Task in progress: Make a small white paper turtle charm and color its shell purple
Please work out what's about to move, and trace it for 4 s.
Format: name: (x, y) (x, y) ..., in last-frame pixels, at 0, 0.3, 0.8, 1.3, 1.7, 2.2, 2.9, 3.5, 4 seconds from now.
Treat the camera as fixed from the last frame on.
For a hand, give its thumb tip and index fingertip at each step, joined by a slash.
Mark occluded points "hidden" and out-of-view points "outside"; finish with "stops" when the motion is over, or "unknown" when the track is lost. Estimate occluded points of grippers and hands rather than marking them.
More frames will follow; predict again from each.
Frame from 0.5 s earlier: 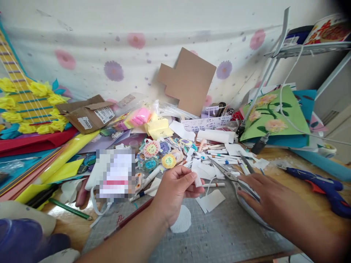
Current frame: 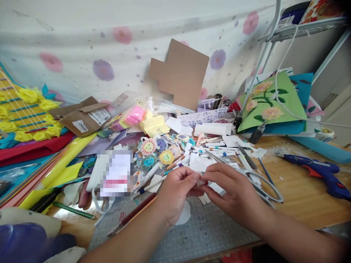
thin white paper strip: (200, 178) (201, 177) (205, 176) (209, 180) (214, 175) (216, 186) (219, 187) (211, 183) (212, 196)
round white paper charm body: (183, 213) (183, 213) (183, 213) (183, 213) (183, 213) (183, 213) (181, 215) (182, 214) (201, 225)
left hand: (202, 173)/(198, 180) (205, 177)/(198, 181) (201, 179)/(200, 180) (202, 186)/(203, 190) (205, 186)/(201, 193) (203, 207)/(200, 217) (178, 216)/(176, 206) (181, 224)/(180, 208) (205, 231)/(206, 229)
right hand: (206, 184)/(200, 181) (206, 177)/(203, 183) (210, 172)/(212, 176) (219, 171)/(224, 177) (228, 162)/(233, 170) (234, 169)/(238, 175) (236, 182)/(236, 189) (231, 185)/(232, 184) (226, 209)/(225, 200)

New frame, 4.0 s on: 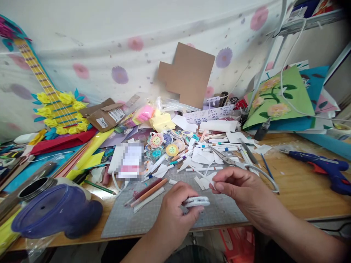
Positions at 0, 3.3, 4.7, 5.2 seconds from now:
thin white paper strip: (207, 180) (210, 164) stops
round white paper charm body: (196, 202) (197, 166) (199, 173) (199, 168)
blue hot glue gun: (324, 164) (259, 195) hidden hidden
left hand: (200, 206)/(200, 204) (205, 172)/(202, 166) (205, 177)/(207, 173) (204, 173)/(200, 173)
right hand: (214, 186)/(215, 180) (246, 190)/(244, 193) unknown

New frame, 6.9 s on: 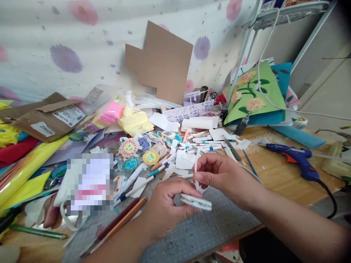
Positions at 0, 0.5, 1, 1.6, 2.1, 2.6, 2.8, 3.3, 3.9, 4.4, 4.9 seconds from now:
thin white paper strip: (196, 169) (216, 167) (212, 168) (193, 160) (172, 153) (181, 160) (184, 163) (188, 171) (191, 175) (181, 156) (209, 164)
round white paper charm body: (196, 202) (194, 195) (190, 193) (182, 180) (167, 170) (174, 177) (175, 177) (179, 182) (182, 185) (180, 184) (188, 189)
thin blue paintbrush: (251, 165) (251, 165) (251, 165) (249, 162) (248, 161) (259, 172) (257, 195) (279, 178) (264, 187) (266, 185) (250, 184)
left hand: (205, 211)/(205, 201) (201, 204)/(199, 193) (200, 201)/(196, 192) (190, 186)/(186, 181) (175, 171)/(171, 164) (182, 179)/(179, 172) (182, 180)/(179, 172) (188, 185)/(184, 177) (192, 191)/(187, 183) (187, 187)/(186, 180) (196, 194)/(194, 187)
right hand: (192, 177)/(198, 175) (204, 185)/(208, 175) (197, 193)/(200, 178) (229, 162)/(229, 163) (250, 162)/(250, 159) (259, 169)/(241, 145) (251, 194)/(239, 187) (246, 178)/(232, 171) (216, 189)/(208, 195) (235, 187)/(225, 181) (212, 166)/(211, 167)

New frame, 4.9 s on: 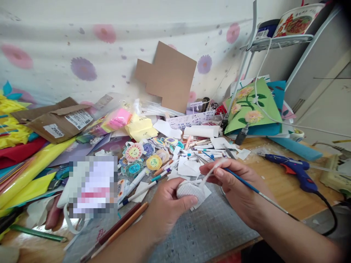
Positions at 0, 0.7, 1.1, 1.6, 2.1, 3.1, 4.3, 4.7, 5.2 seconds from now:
thin white paper strip: (211, 171) (204, 180) (216, 206) (217, 222) (198, 182) (200, 179) (194, 182) (201, 180) (198, 181)
round white paper charm body: (191, 193) (195, 199) (201, 211) (204, 223) (193, 192) (194, 198) (186, 195) (192, 197) (190, 198)
thin blue paintbrush: (250, 187) (249, 182) (242, 192) (237, 207) (265, 186) (249, 192) (258, 190) (263, 184) (260, 164)
left hand: (200, 198)/(197, 192) (204, 206)/(202, 200) (211, 219)/(206, 214) (217, 237)/(209, 229) (199, 199)/(198, 197) (198, 197)/(199, 200) (188, 185)/(190, 188) (195, 195)/(196, 192) (193, 192)/(194, 194)
right hand: (215, 171)/(214, 172) (216, 174)/(216, 177) (211, 194)/(219, 201) (207, 211)/(214, 212) (239, 186)/(229, 191) (219, 193)/(221, 196) (229, 191)/(229, 191) (228, 189)/(228, 185) (237, 168)/(237, 167)

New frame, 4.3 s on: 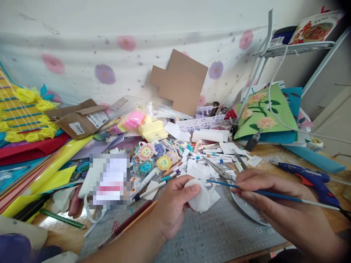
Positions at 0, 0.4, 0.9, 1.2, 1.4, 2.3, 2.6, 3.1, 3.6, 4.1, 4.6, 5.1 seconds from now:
thin white paper strip: (206, 183) (213, 182) (210, 183) (211, 187) (206, 186) (204, 172) (216, 181) (210, 183) (204, 184) (203, 186) (209, 192) (204, 189)
round white paper charm body: (198, 196) (203, 198) (201, 199) (196, 198) (194, 197) (197, 184) (207, 196) (205, 198) (206, 204) (209, 208) (213, 212) (208, 216)
thin blue paintbrush: (274, 195) (279, 191) (275, 170) (242, 180) (234, 185) (271, 187) stops
left hand: (200, 186)/(202, 189) (207, 196)/(207, 193) (205, 193)/(205, 195) (202, 191)/(201, 194) (202, 191)/(200, 195) (199, 182)/(195, 185) (210, 196)/(206, 197) (207, 195)/(206, 195) (203, 187)/(200, 188) (208, 201)/(200, 188) (211, 208)/(205, 209) (211, 226)/(199, 214)
right hand: (242, 195)/(243, 194) (242, 192)/(242, 188) (251, 172)/(251, 172) (227, 171)/(222, 168) (208, 183)/(212, 181) (270, 176)/(260, 170) (227, 185)/(219, 175) (213, 177)/(207, 180) (210, 201)/(205, 181) (213, 205)/(209, 185) (219, 199)/(217, 183) (214, 213)/(209, 189)

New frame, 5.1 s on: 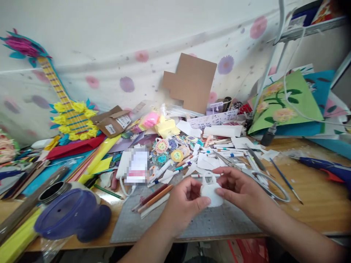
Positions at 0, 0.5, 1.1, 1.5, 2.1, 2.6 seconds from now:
thin white paper strip: (208, 174) (198, 177) (197, 185) (198, 182) (191, 191) (191, 191)
round white paper charm body: (212, 194) (200, 197) (200, 208) (202, 202) (196, 209) (196, 209)
left hand: (212, 198)/(204, 192) (198, 200)/(194, 203) (195, 205)/(192, 210) (175, 197)/(176, 199) (172, 195)/(180, 190) (178, 189)/(181, 192)
right hand: (214, 190)/(213, 174) (202, 193)/(210, 205) (199, 205)/(212, 217) (202, 196)/(211, 207) (220, 194)/(216, 193) (220, 189)/(217, 188)

